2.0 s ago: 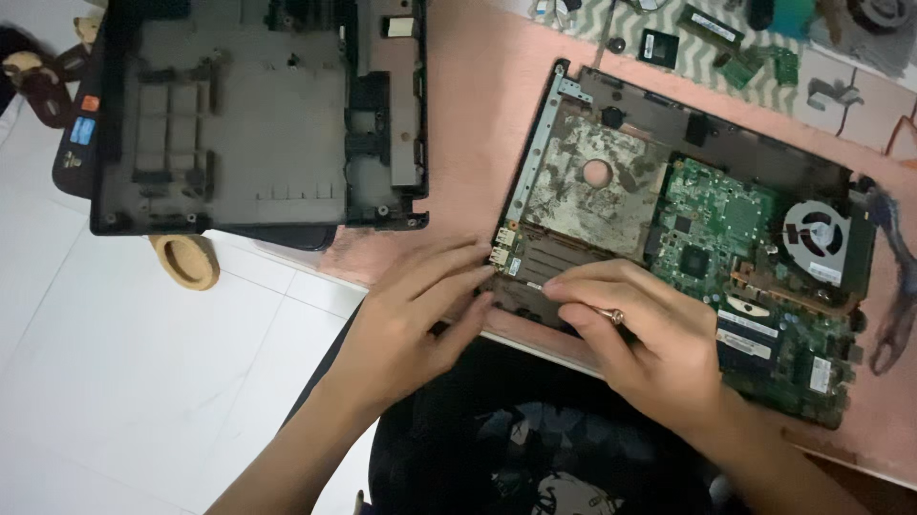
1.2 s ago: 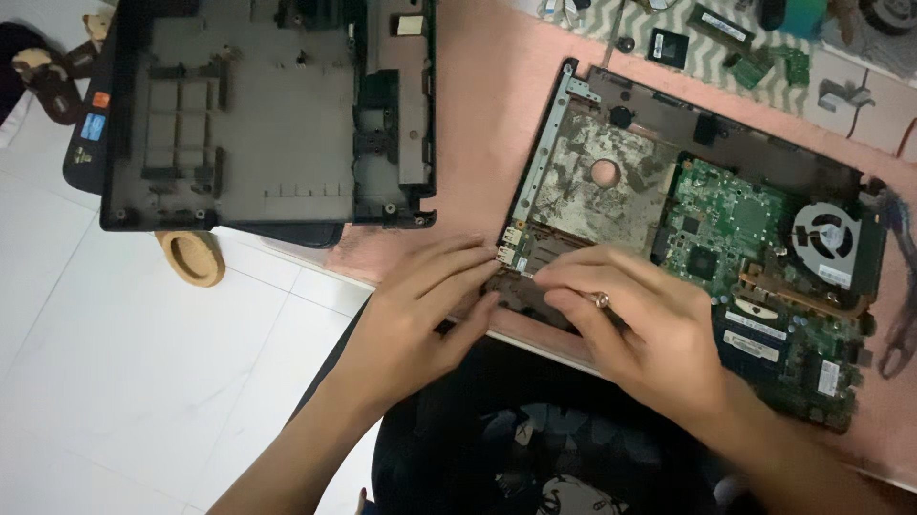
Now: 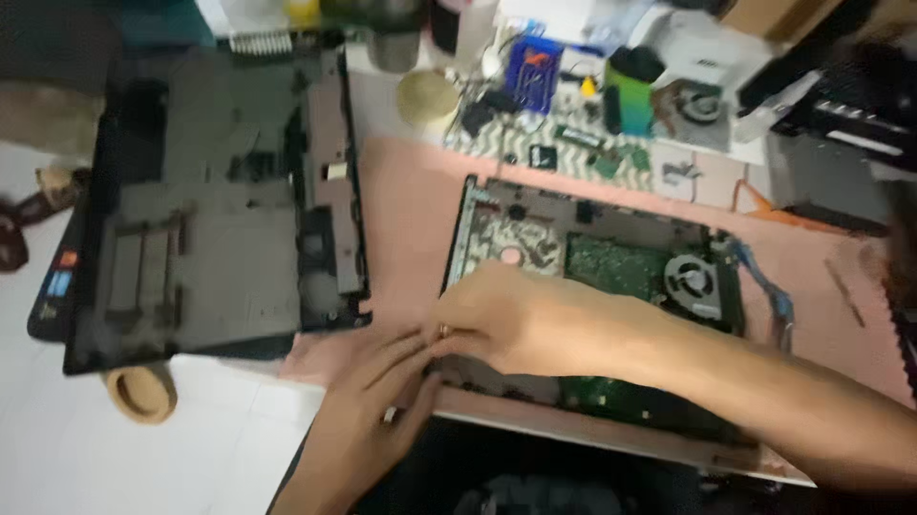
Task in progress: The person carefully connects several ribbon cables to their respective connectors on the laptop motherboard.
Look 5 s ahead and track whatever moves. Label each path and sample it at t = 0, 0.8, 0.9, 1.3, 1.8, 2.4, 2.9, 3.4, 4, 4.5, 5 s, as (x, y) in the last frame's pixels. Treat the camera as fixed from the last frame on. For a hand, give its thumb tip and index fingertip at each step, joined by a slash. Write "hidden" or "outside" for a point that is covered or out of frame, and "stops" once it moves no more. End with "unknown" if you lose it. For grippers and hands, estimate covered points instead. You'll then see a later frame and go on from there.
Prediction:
left hand: (440, 390)/(441, 354) (437, 379)/(438, 355) (434, 381)/(436, 357) (437, 376)/(434, 363) (441, 378)/(448, 364) (440, 382)/(443, 365) (439, 383)/(440, 357) (438, 384)/(436, 367) (438, 384)/(441, 360) (441, 379)/(441, 376) (438, 383)/(442, 367)
right hand: (433, 355)/(449, 370) (432, 314)/(442, 339) (435, 314)/(447, 341) (439, 325)/(456, 360) (435, 314)/(458, 361) (437, 309)/(457, 346) (453, 337)/(465, 360) (449, 327)/(467, 357) (450, 329)/(472, 354) (441, 317)/(458, 353) (451, 340)/(473, 364)

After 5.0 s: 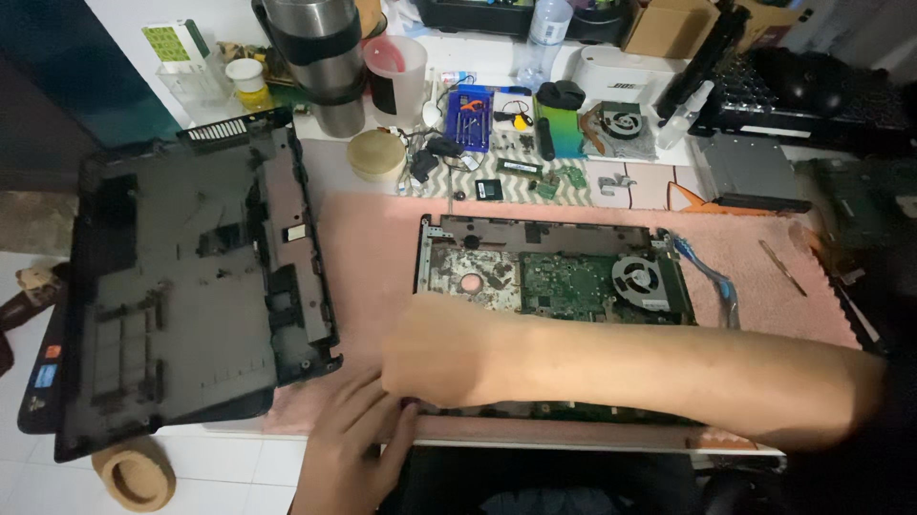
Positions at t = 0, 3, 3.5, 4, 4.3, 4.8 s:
right hand: (420, 372)/(443, 392) (657, 176)/(641, 189) (725, 168)/(705, 185) (751, 156)/(786, 141) (699, 181)/(771, 136) (708, 176)/(798, 125)

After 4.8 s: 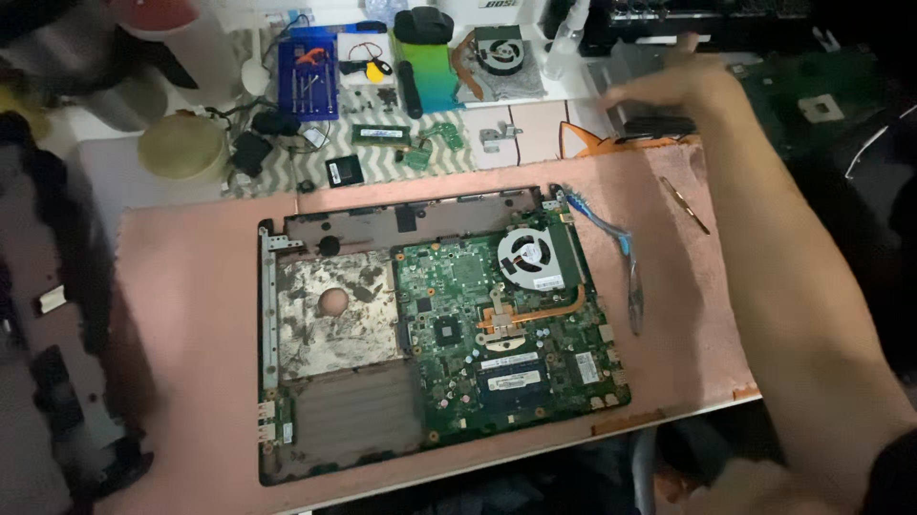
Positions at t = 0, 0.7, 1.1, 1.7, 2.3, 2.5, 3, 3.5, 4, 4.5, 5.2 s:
small silver screwdriver: hidden hidden hidden (462, 186) (545, 177) hidden hidden hidden hidden (729, 162) (617, 161)
silver optical drive with yellow and white label: (642, 86) (565, 89) (323, 235) (299, 292) (311, 310) (311, 319) (307, 316) (479, 216) (620, 107) (609, 114) (609, 114)
silver optical drive with blue handwriting: hidden hidden (627, 92) (627, 92) (627, 92) (627, 92) (627, 92) (637, 82) (763, 83) (683, 182) (334, 275)
right hand: (602, 115)/(694, 37) (556, 158)/(541, 33) (354, 355)/(312, 99) (451, 250)/(443, 141) (545, 227)/(539, 152) (507, 285)/(483, 238) (604, 144)/(627, 117) (607, 118)/(685, 55) (747, 147)/(775, 60) (710, 283)/(687, 136) (459, 293)/(440, 169)

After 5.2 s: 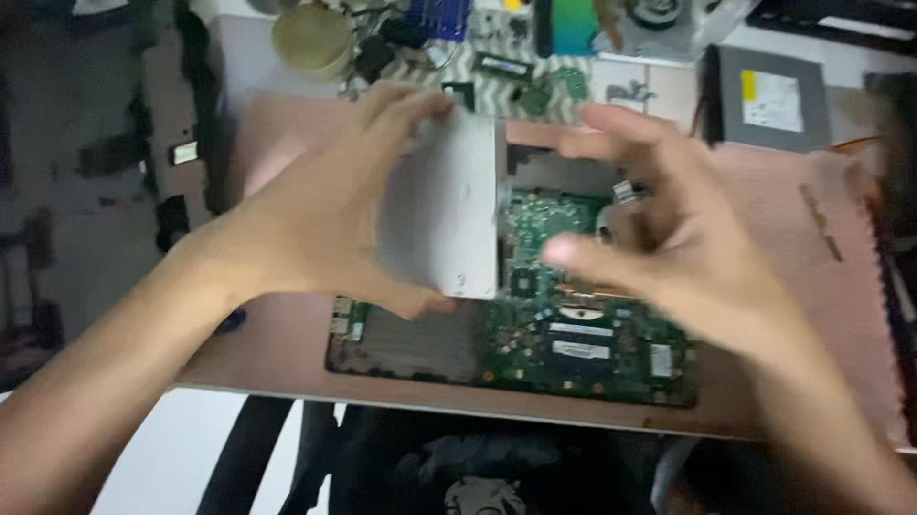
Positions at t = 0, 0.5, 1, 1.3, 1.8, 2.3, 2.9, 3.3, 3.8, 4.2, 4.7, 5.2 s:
small silver screwdriver: (780, 156) (693, 138) (690, 147) (693, 146) (702, 150) (700, 186) (698, 224) (699, 225) (727, 180) (753, 138) (667, 151) outside
silver optical drive with blue handwriting: (441, 205) (418, 232) (437, 226) (439, 225) (439, 224) (428, 212) (418, 222) (419, 219) (417, 219) (420, 217) (389, 196) (389, 196)
left hand: (441, 321)/(446, 112) (400, 315)/(429, 161) (411, 311)/(439, 160) (417, 310)/(442, 161) (427, 307)/(452, 170) (437, 300)/(352, 207) (425, 302)/(347, 220) (426, 301)/(346, 220) (424, 300)/(346, 210) (416, 300)/(353, 212) (417, 308)/(390, 240) (398, 345)/(402, 309)
right hand: (565, 257)/(587, 116) (662, 178)/(678, 124) (660, 186)/(674, 123) (666, 187)/(682, 127) (663, 184)/(682, 144) (676, 215)/(706, 257) (664, 218)/(699, 272) (662, 219)/(704, 274) (691, 201)/(710, 215) (752, 161)/(749, 139) (708, 185)/(667, 146) outside

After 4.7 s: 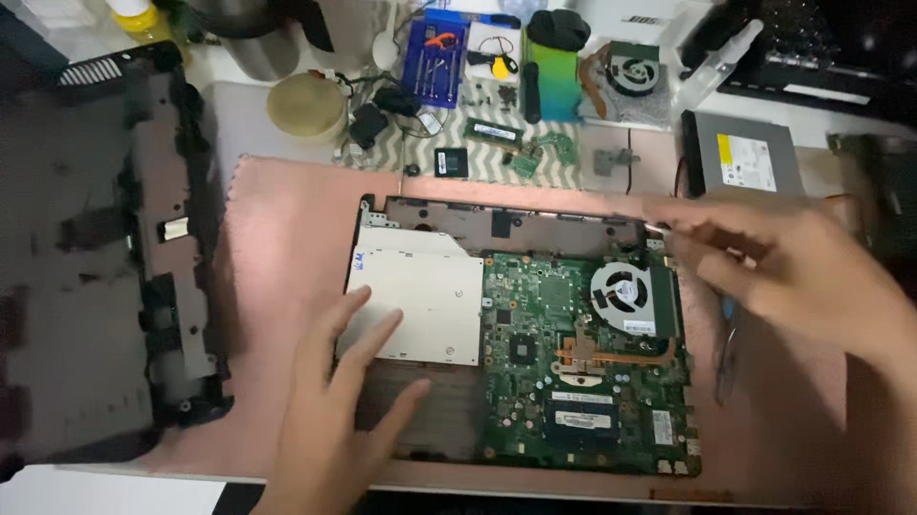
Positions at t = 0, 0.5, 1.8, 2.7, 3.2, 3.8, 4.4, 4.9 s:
small silver screwdriver: (659, 229) (573, 61) (502, 86) (485, 355) (488, 314) (512, 288) (506, 311) (513, 282)
left hand: (421, 389)/(394, 322) (400, 429)/(405, 394) (397, 451)/(411, 414) (466, 379)/(487, 376) (482, 336)/(482, 330) (474, 334)/(465, 329) (470, 335)/(464, 332) (471, 302)/(466, 304)
right hand: (700, 263)/(659, 225) (571, 16)/(560, 40) (493, 104)/(521, 110) (497, 345)/(491, 375) (515, 328)/(489, 318) (513, 311)/(494, 312) (525, 309)/(491, 325) (536, 291)/(511, 296)

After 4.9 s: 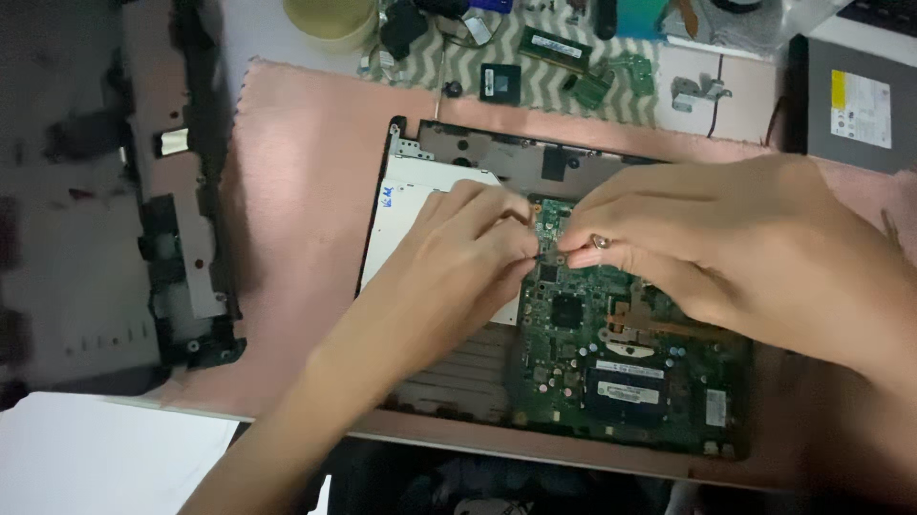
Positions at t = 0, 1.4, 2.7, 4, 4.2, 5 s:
small silver screwdriver: (587, 245) (565, 224) (581, 213) (555, 242) (557, 229) (550, 224)
left hand: (527, 263)/(522, 265) (528, 285)/(539, 238) (556, 242)/(563, 245) (583, 260)/(551, 246) (563, 246)/(571, 241) (566, 247)/(568, 245)
right hand: (617, 260)/(583, 262) (552, 245)/(626, 257) (564, 242)/(618, 225) (559, 249)/(634, 272) (547, 272)/(619, 246) (563, 245)/(623, 251)

